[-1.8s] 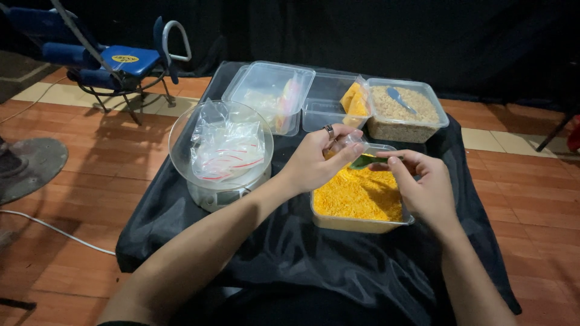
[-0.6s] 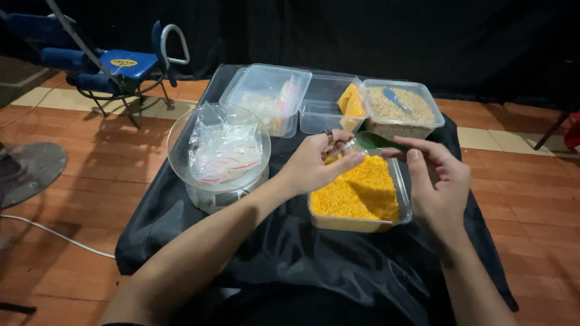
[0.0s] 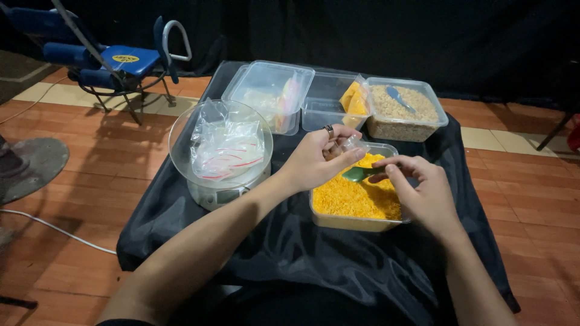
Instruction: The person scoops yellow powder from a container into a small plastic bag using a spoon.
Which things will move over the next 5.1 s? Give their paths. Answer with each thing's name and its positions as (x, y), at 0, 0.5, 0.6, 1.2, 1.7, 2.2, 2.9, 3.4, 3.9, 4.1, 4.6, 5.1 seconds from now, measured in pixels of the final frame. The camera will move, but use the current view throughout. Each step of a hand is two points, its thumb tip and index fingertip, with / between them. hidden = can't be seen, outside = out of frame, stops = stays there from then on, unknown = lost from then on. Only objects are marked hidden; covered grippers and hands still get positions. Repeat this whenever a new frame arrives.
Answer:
green plastic spoon: (367, 172) (404, 148) (396, 146) (377, 171) (377, 167) (400, 162) (378, 171) (407, 152) (379, 163) (368, 166) (377, 170) (397, 147)
right hand: (388, 169)/(374, 164) (435, 142)/(415, 141) (422, 146)/(407, 142) (400, 163)/(383, 165) (401, 162)/(383, 161) (427, 156)/(406, 154) (402, 160)/(385, 162) (439, 145)/(418, 145) (408, 159)/(388, 157) (390, 164)/(374, 157) (398, 165)/(383, 164) (427, 147)/(404, 140)

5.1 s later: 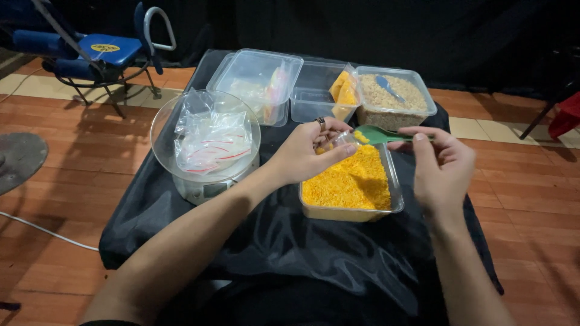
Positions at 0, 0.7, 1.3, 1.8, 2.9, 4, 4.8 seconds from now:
green plastic spoon: (387, 136) (367, 166) (393, 144) (387, 138) (382, 142) (400, 144) (382, 152)
left hand: (353, 152)/(351, 134) (352, 149)/(352, 133) (355, 155)/(353, 137) (355, 155)/(353, 137) (353, 151)/(354, 130) (350, 138)/(359, 121) (331, 113)/(342, 92)
right hand: (416, 136)/(394, 129) (385, 155)/(372, 159) (420, 132)/(401, 136) (414, 138)/(401, 132) (406, 136)/(383, 134) (430, 130)/(409, 137) (398, 145)/(388, 144)

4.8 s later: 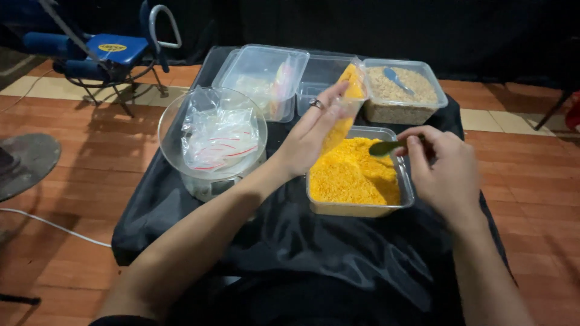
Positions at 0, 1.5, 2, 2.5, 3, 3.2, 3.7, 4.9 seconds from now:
green plastic spoon: (391, 146) (349, 189) (367, 153) (378, 158) (393, 154) (388, 161) (412, 135) (413, 139)
small clear plastic bag: (339, 125) (338, 124) (339, 121) (339, 124) (344, 125) (345, 126) (350, 139) (349, 140)
left hand: (338, 107)/(350, 86) (347, 118)/(345, 124) (348, 120)/(353, 110) (350, 118)/(354, 116) (353, 122)/(357, 121) (353, 124)/(357, 122) (368, 142)/(366, 138) (368, 145)/(367, 141)
right hand: (408, 139)/(398, 138) (356, 192)/(353, 183) (376, 161)/(371, 143) (390, 154)/(381, 148) (407, 144)/(392, 146) (400, 152)/(388, 153) (433, 128)/(413, 129) (435, 126)/(412, 128)

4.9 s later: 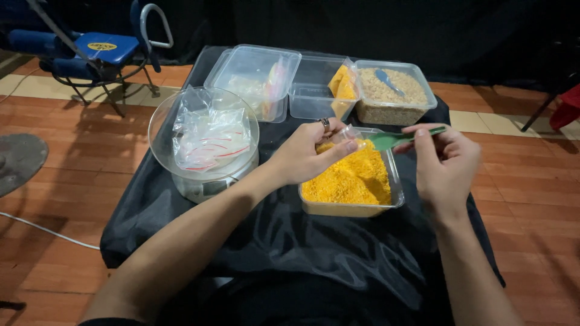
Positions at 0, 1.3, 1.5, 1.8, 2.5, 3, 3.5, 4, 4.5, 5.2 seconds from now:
green plastic spoon: (399, 139) (370, 165) (369, 163) (381, 149) (380, 160) (397, 147) (410, 134) (380, 156) (390, 135) (388, 154)
left hand: (355, 144)/(355, 141) (352, 141)/(353, 139) (351, 140)/(350, 135) (352, 145)/(351, 142) (354, 144)/(354, 141) (357, 150)/(354, 143) (358, 154)/(353, 144) stops
right hand: (420, 126)/(398, 129) (373, 170)/(368, 169) (375, 166)/(373, 162) (395, 154)/(382, 143) (389, 151)/(383, 150) (413, 138)/(396, 141) (431, 127)/(421, 122) (390, 149)/(378, 148) (414, 135)/(398, 129) (404, 144)/(388, 144)

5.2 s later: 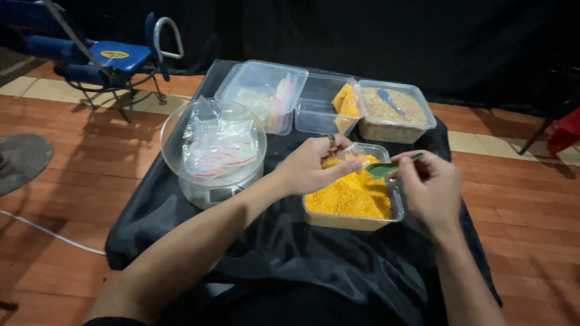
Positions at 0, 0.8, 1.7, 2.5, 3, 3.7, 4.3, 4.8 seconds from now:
green plastic spoon: (390, 168) (376, 166) (395, 153) (380, 165) (361, 189) (369, 203) (392, 163) (382, 164)
right hand: (405, 158)/(390, 158) (389, 161)/(377, 158) (411, 150)/(398, 148) (393, 164)/(380, 158) (375, 187)/(364, 179) (377, 202)/(367, 193) (398, 158)/(393, 152) (390, 162)/(382, 158)

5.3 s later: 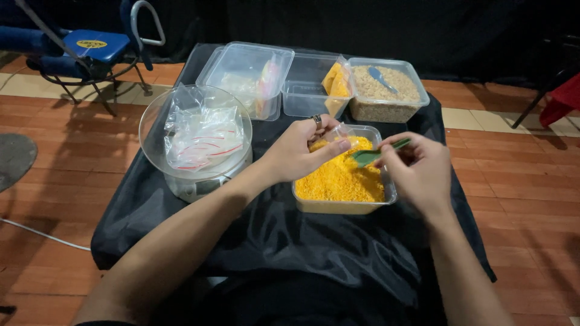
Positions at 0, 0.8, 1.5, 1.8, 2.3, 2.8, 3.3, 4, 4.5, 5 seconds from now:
green plastic spoon: (375, 154) (377, 154) (383, 136) (368, 158) (396, 133) (358, 159) (393, 135) (361, 158) (375, 134) (363, 156)
right hand: (384, 149)/(373, 147) (386, 143)/(380, 146) (397, 127)/(387, 127) (377, 150)/(369, 149) (410, 123)/(393, 125) (372, 150)/(363, 147) (409, 126)/(394, 125) (371, 150)/(361, 148) (390, 132)/(381, 127) (373, 147)/(363, 147)

